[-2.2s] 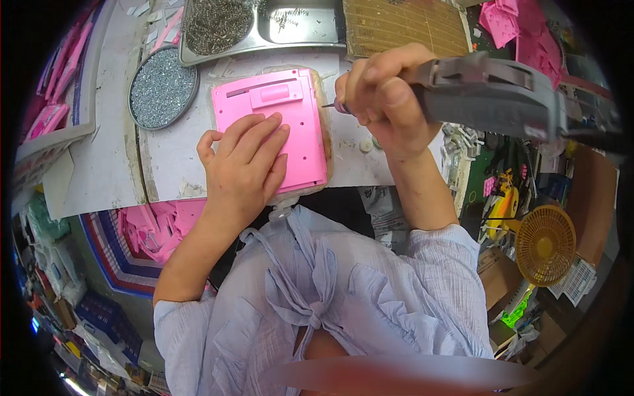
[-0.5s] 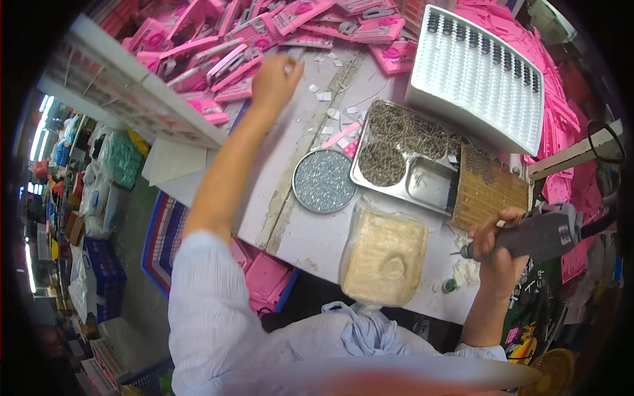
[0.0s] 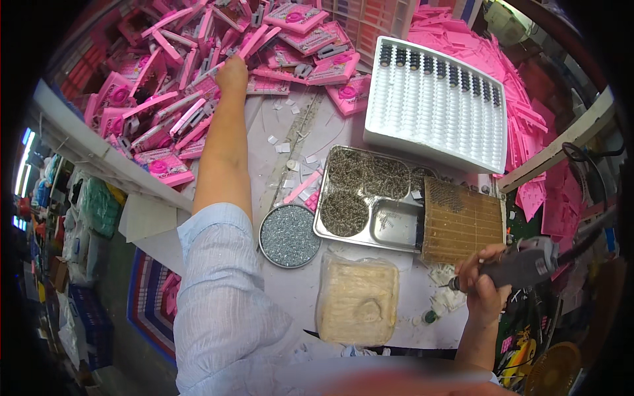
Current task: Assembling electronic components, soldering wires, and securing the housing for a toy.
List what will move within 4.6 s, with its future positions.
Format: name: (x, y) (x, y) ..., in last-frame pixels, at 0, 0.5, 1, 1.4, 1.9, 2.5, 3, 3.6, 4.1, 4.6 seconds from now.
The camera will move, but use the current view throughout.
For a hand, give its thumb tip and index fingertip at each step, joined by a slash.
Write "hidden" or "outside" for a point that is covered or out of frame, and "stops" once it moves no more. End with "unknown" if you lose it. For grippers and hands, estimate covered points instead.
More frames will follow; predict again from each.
grey electric screwdriver: (513, 268) (508, 262) (505, 258) (502, 247) (503, 241) (498, 253) (448, 228) stops
open pink toy housing with circuit board and wires: (254, 44) (248, 73) (258, 84) (270, 79) (284, 92) (254, 157) (322, 288) (355, 301) stops
left hand: (242, 60)/(234, 64) (240, 95)/(232, 95) (274, 109)/(245, 106) (288, 96)/(256, 98) (294, 68)/(277, 81) (240, 165)/(262, 150) (308, 340)/(333, 296) (338, 341)/(343, 330) (364, 303)/(363, 298) (365, 295)/(364, 292)
right hand: (480, 279)/(482, 248) (474, 262)/(476, 234) (469, 262)/(470, 235) (464, 255)/(465, 228) (463, 253)/(464, 226) (461, 258)/(465, 226) (361, 296)/(345, 271) (390, 283)/(394, 273) (383, 291)/(386, 284) (377, 294)/(377, 287)

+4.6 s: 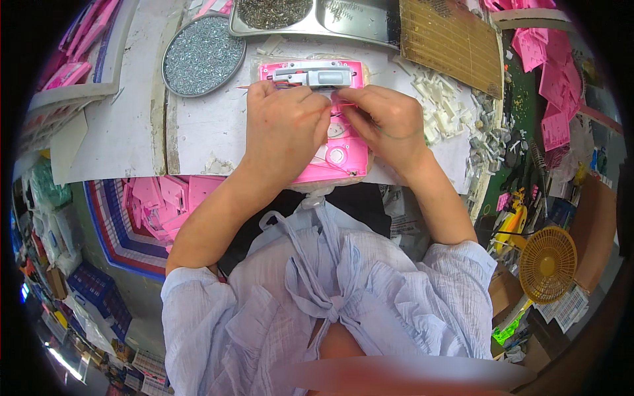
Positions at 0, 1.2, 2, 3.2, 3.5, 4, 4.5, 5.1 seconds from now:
left hand: (326, 111)/(324, 107) (317, 127)/(322, 118) (312, 125)/(322, 111) (317, 129)/(321, 117) (318, 129)/(323, 117) (320, 127)/(327, 108) (318, 124)/(327, 106) (336, 191)/(348, 171)
right hand: (343, 108)/(341, 97) (346, 108)/(349, 103) (354, 118)/(342, 100) (349, 109)/(347, 100) (347, 109)/(341, 98) (354, 113)/(340, 102) (354, 115)/(340, 98) (359, 216)/(351, 194)

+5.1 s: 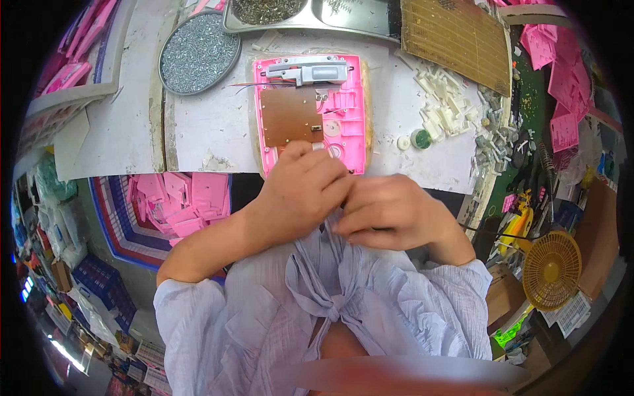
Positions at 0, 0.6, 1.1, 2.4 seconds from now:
left hand: (334, 190)/(347, 170) (280, 210)/(277, 206) (281, 189)/(276, 179) (277, 185)/(273, 177)
right hand: (356, 216)/(348, 193) (289, 190)/(285, 172) (383, 119)/(387, 102) (434, 47)/(439, 28)

